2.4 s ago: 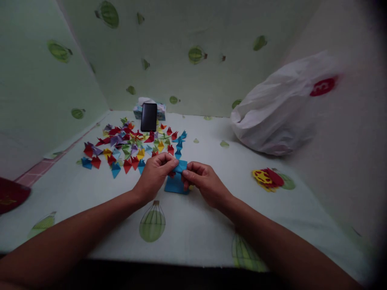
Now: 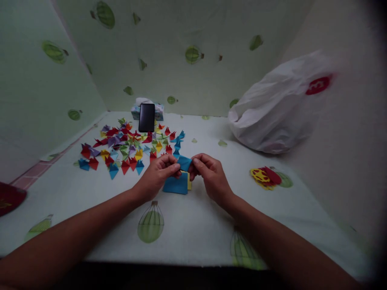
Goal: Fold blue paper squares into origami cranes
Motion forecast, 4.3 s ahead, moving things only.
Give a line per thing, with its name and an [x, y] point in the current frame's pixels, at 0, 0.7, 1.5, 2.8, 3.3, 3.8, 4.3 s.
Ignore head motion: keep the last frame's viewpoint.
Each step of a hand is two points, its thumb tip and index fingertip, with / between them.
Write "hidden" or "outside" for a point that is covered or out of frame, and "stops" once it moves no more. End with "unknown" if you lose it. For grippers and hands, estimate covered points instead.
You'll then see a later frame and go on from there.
right hand: [191, 159]/[191, 166] [185, 166]/[189, 171] [185, 165]/[190, 169] [184, 164]/[189, 170] [183, 167]/[187, 172] stops

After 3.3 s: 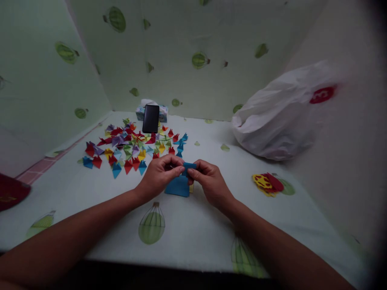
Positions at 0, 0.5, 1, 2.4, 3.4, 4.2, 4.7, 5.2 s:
left hand: [186, 168]/[183, 168] [185, 168]/[181, 170] [185, 170]/[180, 172] [190, 174]/[183, 176] [186, 165]/[178, 170] [187, 167]/[180, 171] [186, 165]/[183, 168] [185, 163]/[181, 164]
right hand: [186, 170]/[190, 175] [185, 172]/[189, 177] [186, 170]/[189, 175] [189, 166]/[194, 174] [196, 158]/[195, 173] [186, 173]/[193, 185] [190, 168]/[192, 173] [194, 164]/[193, 171]

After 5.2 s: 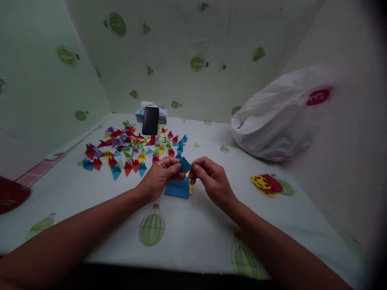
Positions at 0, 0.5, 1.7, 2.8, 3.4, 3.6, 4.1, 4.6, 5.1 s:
left hand: [185, 164]/[181, 166] [186, 167]/[180, 166] [187, 170]/[178, 172] [185, 166]/[179, 171] [186, 168]/[185, 166] [186, 167]/[185, 166] [183, 165]/[185, 166] [187, 172]/[184, 169] [187, 172]/[183, 169]
right hand: [194, 165]/[192, 172] [194, 164]/[193, 171] [188, 172]/[190, 172] [186, 173]/[188, 173] [189, 168]/[192, 172] [189, 167]/[192, 172] [189, 168]/[192, 173] [188, 170]/[189, 175] [183, 174]/[186, 174]

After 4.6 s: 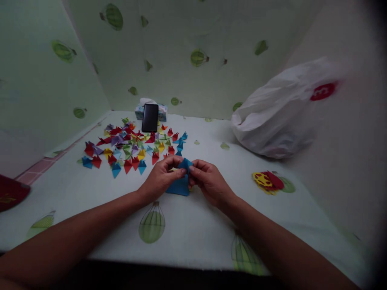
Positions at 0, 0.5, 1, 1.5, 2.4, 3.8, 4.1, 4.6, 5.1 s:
left hand: [187, 170]/[184, 167] [187, 170]/[183, 166] [187, 169]/[184, 167] [188, 170]/[185, 167] [186, 168]/[182, 165] [187, 171]/[184, 168] [188, 171]/[185, 176] [187, 169]/[182, 176] [188, 169]/[185, 172]

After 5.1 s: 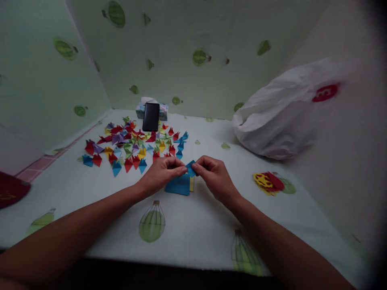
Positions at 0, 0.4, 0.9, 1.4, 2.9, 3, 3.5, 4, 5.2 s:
small folded blue origami paper: [190, 169] [189, 170] [187, 166] [185, 166] [185, 170] [185, 171] [183, 175] [184, 174] [186, 170]
left hand: [189, 169]/[185, 171] [188, 170]/[185, 172] [188, 167]/[180, 171] [188, 168]/[183, 170] [188, 169]/[182, 170] [188, 169]/[181, 172] [186, 165]/[179, 173] [191, 179]/[182, 179] [190, 169]/[181, 177]
right hand: [191, 165]/[197, 173] [190, 167]/[197, 174] [194, 159]/[193, 172] [188, 172]/[193, 180] [187, 169]/[188, 174] [188, 169]/[189, 175] [185, 173]/[190, 179] [183, 171]/[192, 181] [188, 167]/[191, 176]

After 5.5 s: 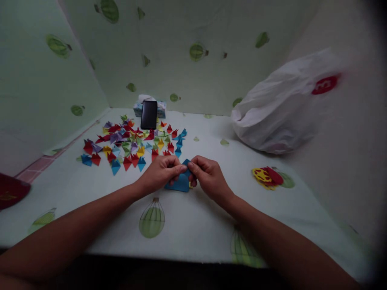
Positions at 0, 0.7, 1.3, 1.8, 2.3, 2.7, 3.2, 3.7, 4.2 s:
small folded blue origami paper: [186, 168] [186, 169] [186, 163] stops
left hand: [189, 168]/[178, 174] [187, 170]/[183, 174] [184, 164]/[182, 158] [183, 163]/[182, 160] [183, 162]/[182, 157] [185, 165]/[185, 159] [184, 164]/[184, 157] [185, 165]/[183, 161] [185, 165]/[183, 162]
right hand: [185, 162]/[191, 173] [185, 166]/[192, 174] [188, 161]/[189, 162] [188, 163]/[189, 161] [190, 162]/[191, 158] [189, 161]/[191, 160] [186, 163]/[188, 158] [185, 165]/[188, 164] [188, 165]/[188, 167]

